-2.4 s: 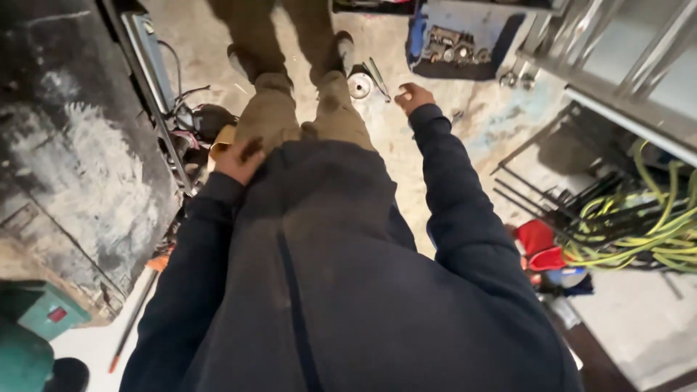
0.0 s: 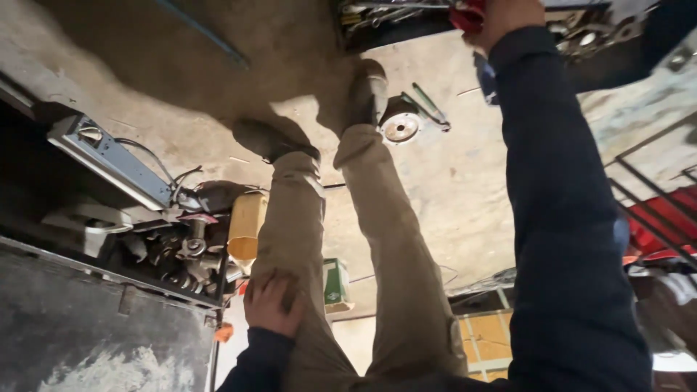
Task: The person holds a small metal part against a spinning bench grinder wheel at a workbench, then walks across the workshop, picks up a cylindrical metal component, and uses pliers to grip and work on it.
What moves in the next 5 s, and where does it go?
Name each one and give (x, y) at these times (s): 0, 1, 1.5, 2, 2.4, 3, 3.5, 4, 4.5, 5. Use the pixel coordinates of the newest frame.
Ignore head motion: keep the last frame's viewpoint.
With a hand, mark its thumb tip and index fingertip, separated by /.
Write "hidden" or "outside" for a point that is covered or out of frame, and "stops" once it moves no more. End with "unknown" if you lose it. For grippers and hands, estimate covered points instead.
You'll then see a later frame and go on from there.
red-handled pliers: (466, 15) outside outside outside outside outside outside outside outside outside
left hand: (300, 296)/(293, 278) outside outside outside outside outside outside outside outside outside
right hand: (472, 34)/(489, 3) outside outside unknown

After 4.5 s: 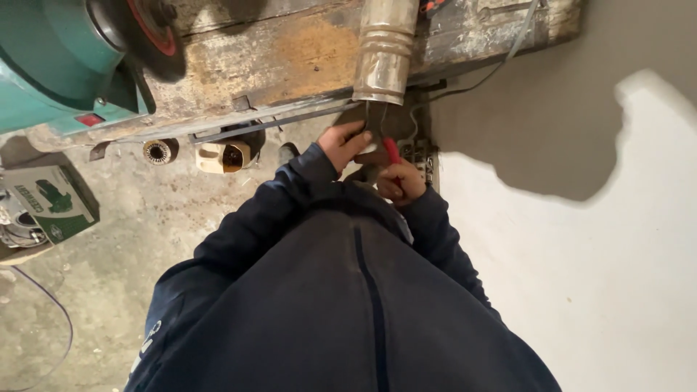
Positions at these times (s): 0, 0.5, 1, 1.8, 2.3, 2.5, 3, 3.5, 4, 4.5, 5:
red-handled pliers: (377, 135) (381, 136) (378, 131) (381, 131) (368, 136) (375, 140) (355, 152) (359, 142) stops
left hand: (369, 135)/(368, 125) (373, 135)/(377, 133) (370, 129)/(373, 132) (374, 126)/(373, 129) (375, 122)/(370, 122) (378, 140)/(373, 132) (343, 174)/(344, 140) (342, 154)/(347, 132) (352, 153)/(354, 126) stops
right hand: (386, 171)/(370, 166) (396, 170)/(377, 160) (384, 168)/(367, 163) (396, 165)/(351, 148) (369, 172)/(349, 160) (364, 183)/(348, 175) (366, 188)/(343, 166) (370, 173)/(345, 149) (381, 173)/(354, 159) (373, 164)/(361, 154) (370, 164)/(369, 163)

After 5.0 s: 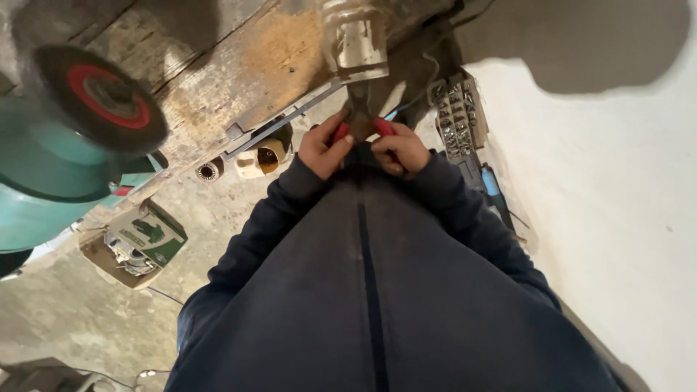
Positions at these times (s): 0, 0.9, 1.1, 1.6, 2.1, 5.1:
red-handled pliers: (360, 120) (382, 170) (385, 183) (411, 236) (441, 265) (437, 204)
left hand: (350, 140)/(349, 111) (362, 171)/(376, 159) (368, 186)/(378, 169) (411, 242)/(415, 216) (433, 275)/(443, 254) unknown
right hand: (377, 145)/(376, 143) (373, 194)/(394, 171) (376, 205)/(397, 182) (400, 251)/(418, 230) (430, 280)/(438, 268) (465, 231)/(467, 230)

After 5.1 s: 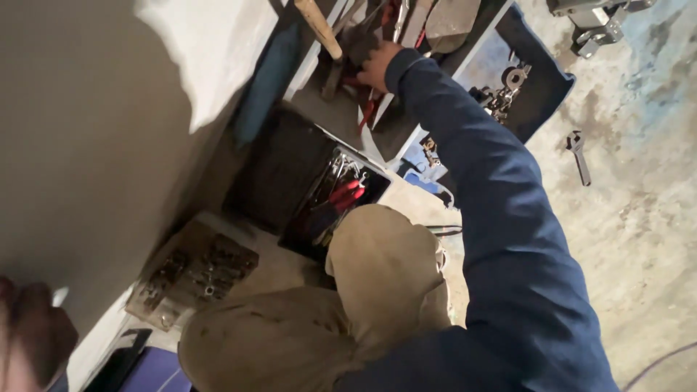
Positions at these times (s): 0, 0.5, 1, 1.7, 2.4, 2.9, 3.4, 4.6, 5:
metal locking pliers: hidden (381, 30) outside hidden outside outside outside outside outside
right hand: (374, 85)/(370, 77) (408, 22)/(400, 12) outside unknown

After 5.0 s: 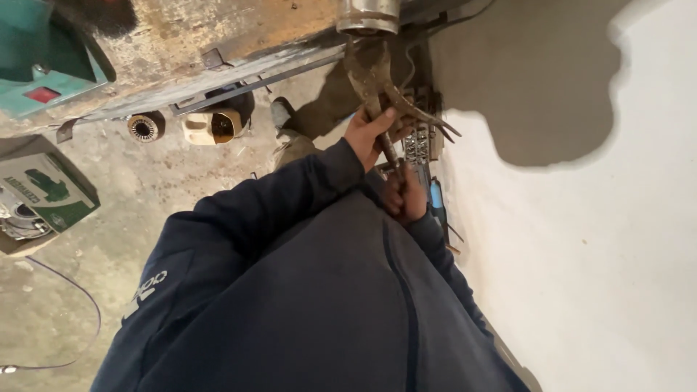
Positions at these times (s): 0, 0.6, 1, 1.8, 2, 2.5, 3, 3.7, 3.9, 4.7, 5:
metal locking pliers: (380, 96) (380, 94) (388, 105) (378, 104) (386, 110) stops
left hand: (387, 115)/(396, 99) (388, 112)/(398, 98) (387, 141)/(412, 96) (395, 116)/(407, 107) (401, 125)/(411, 118) (403, 122)/(419, 105) (406, 132)/(427, 102) (409, 132)/(426, 94) (410, 132)/(426, 94) (405, 129)/(421, 89) (407, 132)/(422, 90)
right hand: (410, 167)/(389, 185) (400, 174)/(397, 178) (420, 173)/(415, 193) (403, 181)/(412, 181) (405, 183)/(410, 189) (404, 183)/(409, 178) (428, 183)/(406, 189) (415, 180)/(419, 178) (428, 182)/(413, 189) (405, 185)/(413, 183) (412, 189)/(409, 195)

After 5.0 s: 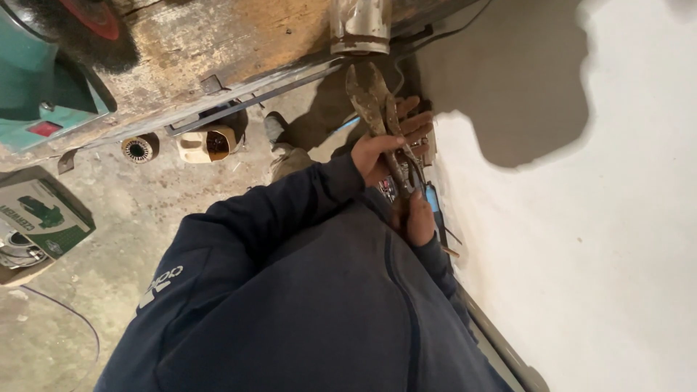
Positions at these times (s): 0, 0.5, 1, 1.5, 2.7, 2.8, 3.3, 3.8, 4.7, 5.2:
metal locking pliers: (381, 119) (380, 123) (376, 118) (380, 122) (378, 121) (378, 121) (378, 123) (373, 122) (369, 128) (370, 127)
left hand: (402, 143)/(414, 102) (402, 142)/(412, 102) (397, 142)/(408, 99) (399, 145)/(411, 103) (399, 142)/(407, 99) (399, 144)/(406, 99) (396, 147)/(409, 105) (386, 145)/(402, 107) (380, 153)/(394, 137) (377, 153)/(396, 127)
right hand: (409, 196)/(406, 202) (416, 192)/(401, 215) (413, 191)/(397, 207) (416, 190)/(394, 204) (401, 194)/(401, 195) (407, 193)/(398, 208) (393, 201)/(387, 212) (379, 199)/(383, 204) (388, 203)/(367, 219) (373, 204)/(368, 205)

